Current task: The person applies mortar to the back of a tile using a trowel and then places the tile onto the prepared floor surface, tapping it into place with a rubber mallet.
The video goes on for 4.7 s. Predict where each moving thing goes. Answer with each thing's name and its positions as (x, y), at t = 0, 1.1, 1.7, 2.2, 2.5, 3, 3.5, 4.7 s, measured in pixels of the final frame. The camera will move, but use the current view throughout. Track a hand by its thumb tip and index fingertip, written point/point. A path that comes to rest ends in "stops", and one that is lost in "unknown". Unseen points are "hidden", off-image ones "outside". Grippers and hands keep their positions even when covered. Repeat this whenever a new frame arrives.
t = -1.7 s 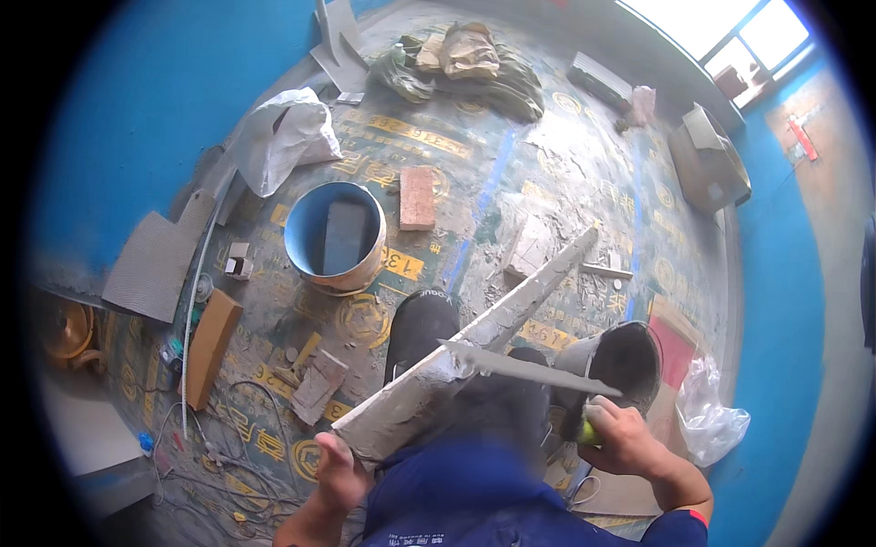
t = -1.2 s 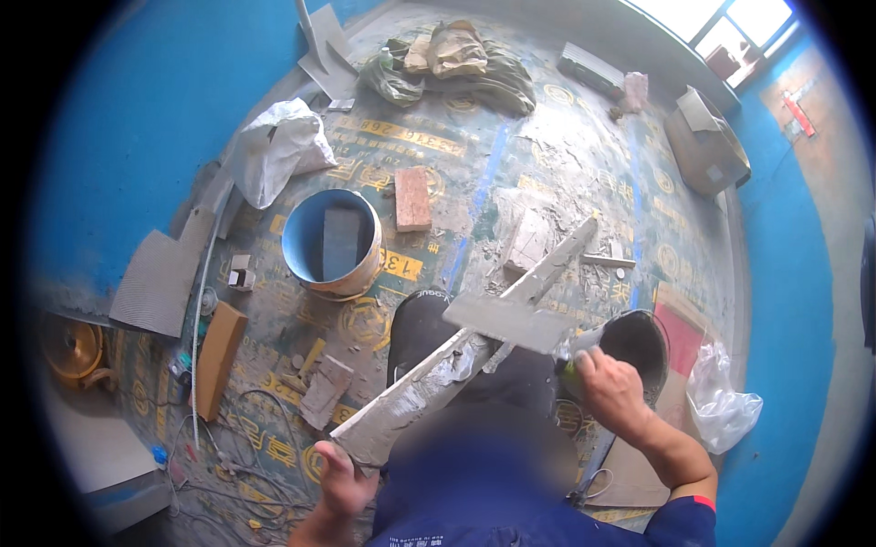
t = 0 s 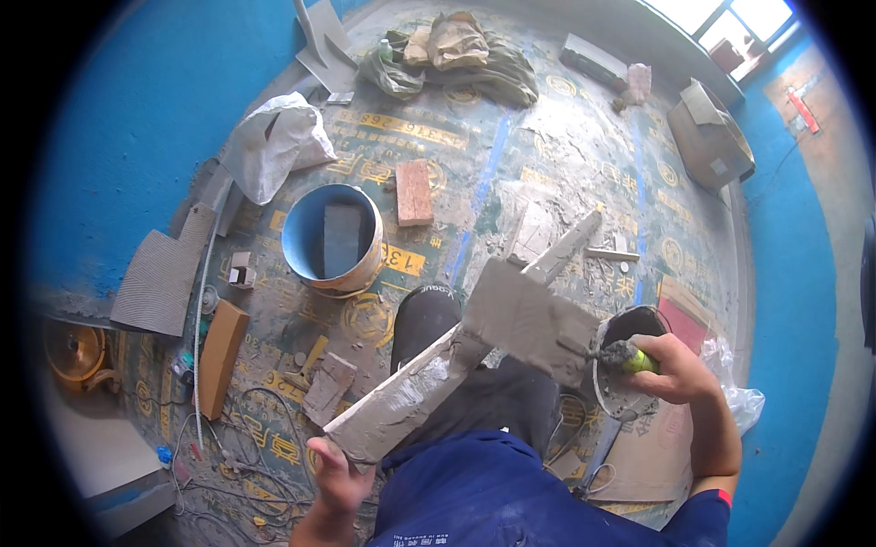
long narrow tile strip: (472, 342) (501, 322) (536, 293) (574, 286) (576, 283) (584, 304) (567, 260) hidden
green-handled trowel: (547, 328) (553, 293) (532, 331) (587, 295) (648, 368) (618, 410) hidden hidden
left hand: (369, 448)/(317, 415) (306, 440)/(361, 383) (296, 434)/(351, 361) (364, 412)/(379, 337) (387, 414)/(377, 335) (448, 424)/(405, 359) (588, 359)/(541, 288) unknown
right hand: (631, 381)/(628, 366) (598, 367)/(597, 365) (551, 393)/(551, 397) (589, 323)/(583, 331) (628, 401)/(632, 401) (591, 287)/(546, 274) (599, 243)/(577, 219) unknown

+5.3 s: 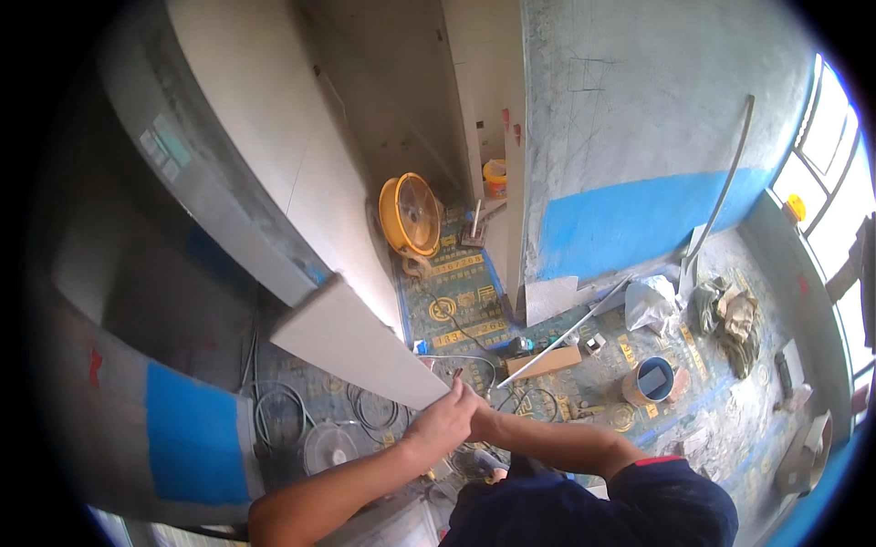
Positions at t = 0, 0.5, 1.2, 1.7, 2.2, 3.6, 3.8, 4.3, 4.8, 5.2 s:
long narrow tile strip: (390, 366) (340, 176) (431, 86) (505, 70) (555, 104) (609, 124) (605, 134) (607, 155) (600, 181) (598, 192)
left hand: (453, 421)/(457, 399) (399, 253)/(400, 247) (440, 125)/(442, 123) (495, 80)/(499, 81) (548, 75)/(550, 75) (605, 105)/(606, 107) (602, 116)/(603, 118) (600, 127)/(600, 127) unknown
right hand: (449, 382)/(432, 388) (412, 271)/(391, 279) (470, 200)/(466, 206) (490, 142)/(512, 144) (549, 135)/(561, 136) (612, 153)/(614, 155) (609, 161)/(610, 163) (606, 168)/(606, 174) (599, 179)/(599, 186) (599, 187)/(599, 194)

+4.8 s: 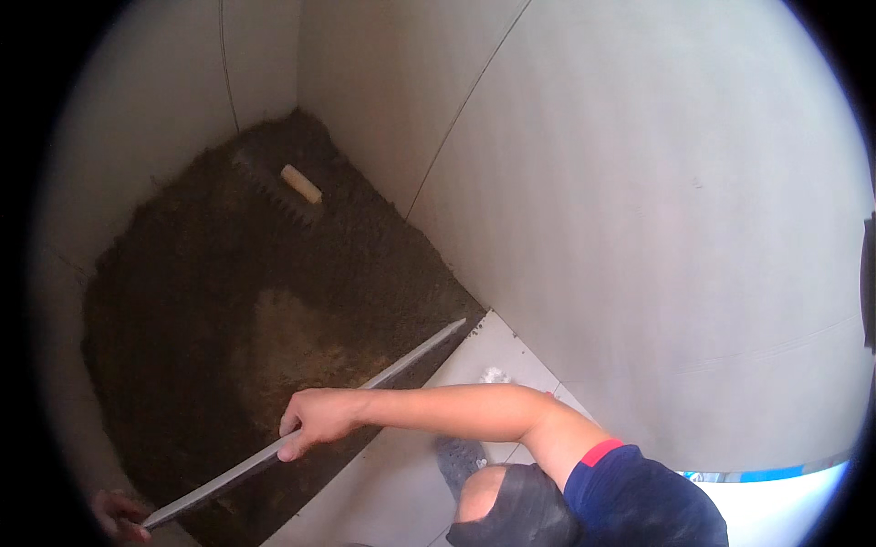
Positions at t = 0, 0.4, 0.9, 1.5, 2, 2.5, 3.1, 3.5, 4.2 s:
long narrow tile strip: (281, 447) (297, 431) (317, 435) (334, 444) (340, 444) (325, 463) (337, 463) (338, 462) (340, 455)
right hand: (285, 458)/(297, 445) (299, 442)/(307, 428) (323, 445)/(328, 427) (342, 450)/(346, 431) (361, 441)/(367, 423) (378, 429)/(376, 409) (386, 428)/(384, 408) (384, 428)/(380, 409) (375, 435)/(376, 412)

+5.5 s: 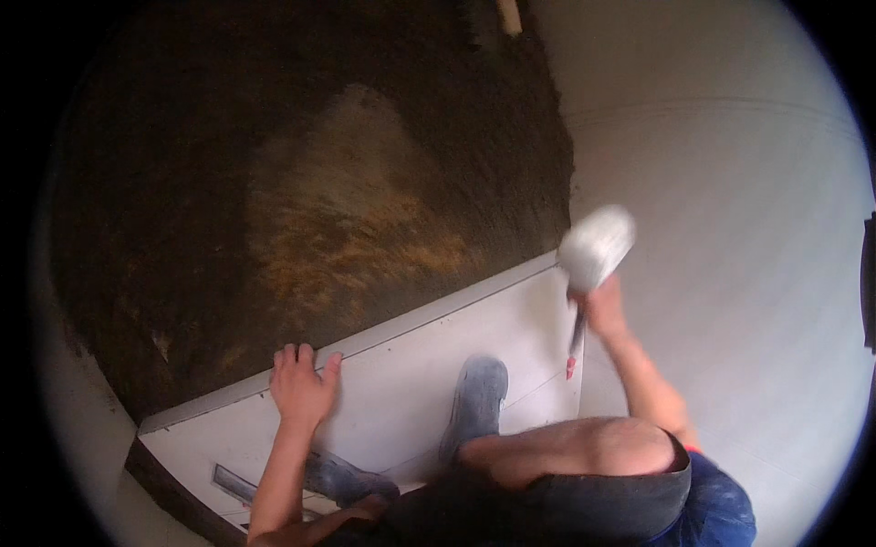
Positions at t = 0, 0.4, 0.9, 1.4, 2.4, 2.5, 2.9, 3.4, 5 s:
long narrow tile strip: (356, 343) (359, 340) (361, 344) (372, 340) (387, 331) (390, 333) (391, 327) (361, 344) (308, 362)
white-headed rubber mallet: (590, 273) (487, 156) (470, 186) (457, 187) (518, 173) (522, 175) (528, 164) (478, 175) (346, 210)
left hand: (336, 359)/(310, 356) (340, 357)/(314, 354) (339, 358)/(313, 356) (336, 359)/(310, 357) (326, 359)/(307, 362) (326, 356)/(308, 361) (327, 357)/(311, 361) (335, 356)/(320, 361) (269, 378)/(268, 377)
right hand: (577, 287)/(574, 287) (465, 150)/(470, 161) (450, 177)/(460, 189) (435, 182)/(450, 196) (499, 167)/(502, 183) (505, 170)/(506, 184) (507, 167)/(518, 175) (453, 179)/(465, 189) (330, 211)/(327, 222)

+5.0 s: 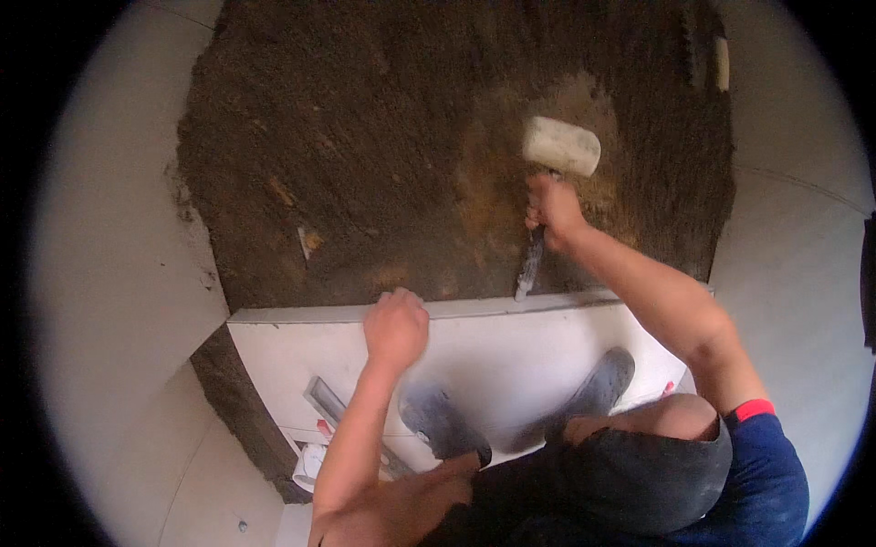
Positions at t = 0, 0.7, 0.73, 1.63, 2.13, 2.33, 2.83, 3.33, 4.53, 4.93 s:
long narrow tile strip: (465, 308) (438, 319) (441, 322) (405, 314) (431, 319) (434, 318) (421, 316) (422, 315) (494, 317) (514, 313)
white-headed rubber mallet: (553, 182) (538, 190) (537, 193) (487, 151) (536, 193) (535, 192) (427, 176) (425, 184) (631, 207) (677, 214)
left hand: (418, 311)/(415, 310) (424, 318)/(421, 319) (425, 320)/(422, 321) (438, 315)/(430, 316) (437, 316)/(429, 318) (436, 313)/(429, 317) (436, 318)/(429, 320) (440, 317)/(435, 320) (407, 319)/(394, 318) (401, 317)/(390, 319)
right hand: (535, 177)/(527, 186) (523, 183)/(519, 191) (524, 184)/(518, 193) (464, 148)/(465, 158) (521, 182)/(516, 189) (517, 184)/(513, 191) (389, 185)/(395, 187) (395, 213)/(386, 204) (615, 200)/(616, 211) (663, 208)/(667, 219)

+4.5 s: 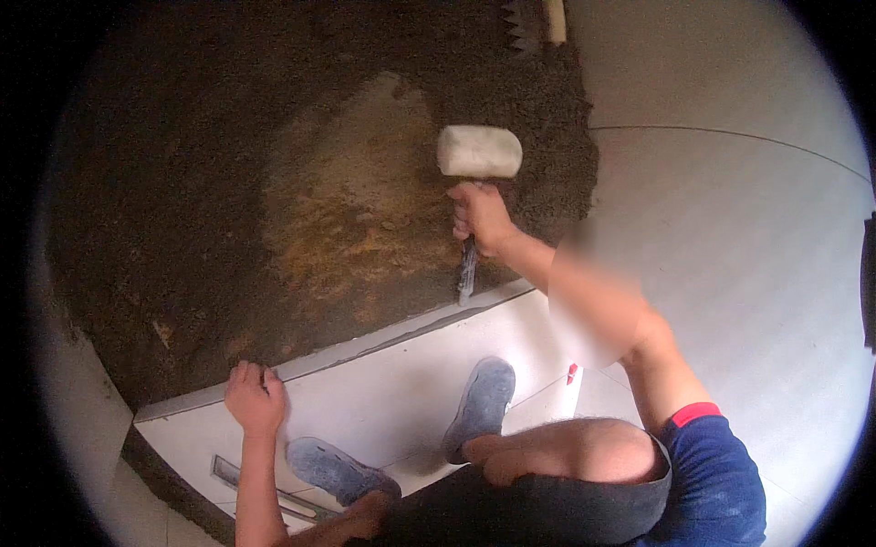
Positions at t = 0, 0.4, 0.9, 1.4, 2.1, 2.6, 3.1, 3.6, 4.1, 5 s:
long narrow tile strip: (356, 347) (378, 336) (376, 335) (366, 339) (371, 332) (376, 328) (375, 331) (381, 328) stops
white-headed rubber mallet: (476, 189) (541, 181) (544, 178) (531, 178) (498, 177) (465, 171) (488, 182) (521, 180) (542, 177) (546, 176)
left hand: (269, 374)/(258, 375) (263, 374)/(254, 378) (266, 372)/(259, 371) (316, 344)/(306, 347) (362, 357)/(356, 337) (370, 368)/(355, 339) stops
right hand: (455, 186)/(459, 198) (521, 179)/(529, 190) (527, 179)/(522, 185) (516, 180)/(527, 190) (479, 176)/(491, 185) (442, 171)/(449, 183) (468, 180)/(472, 193) (502, 180)/(513, 191) (523, 177)/(533, 188) (529, 172)/(532, 181)

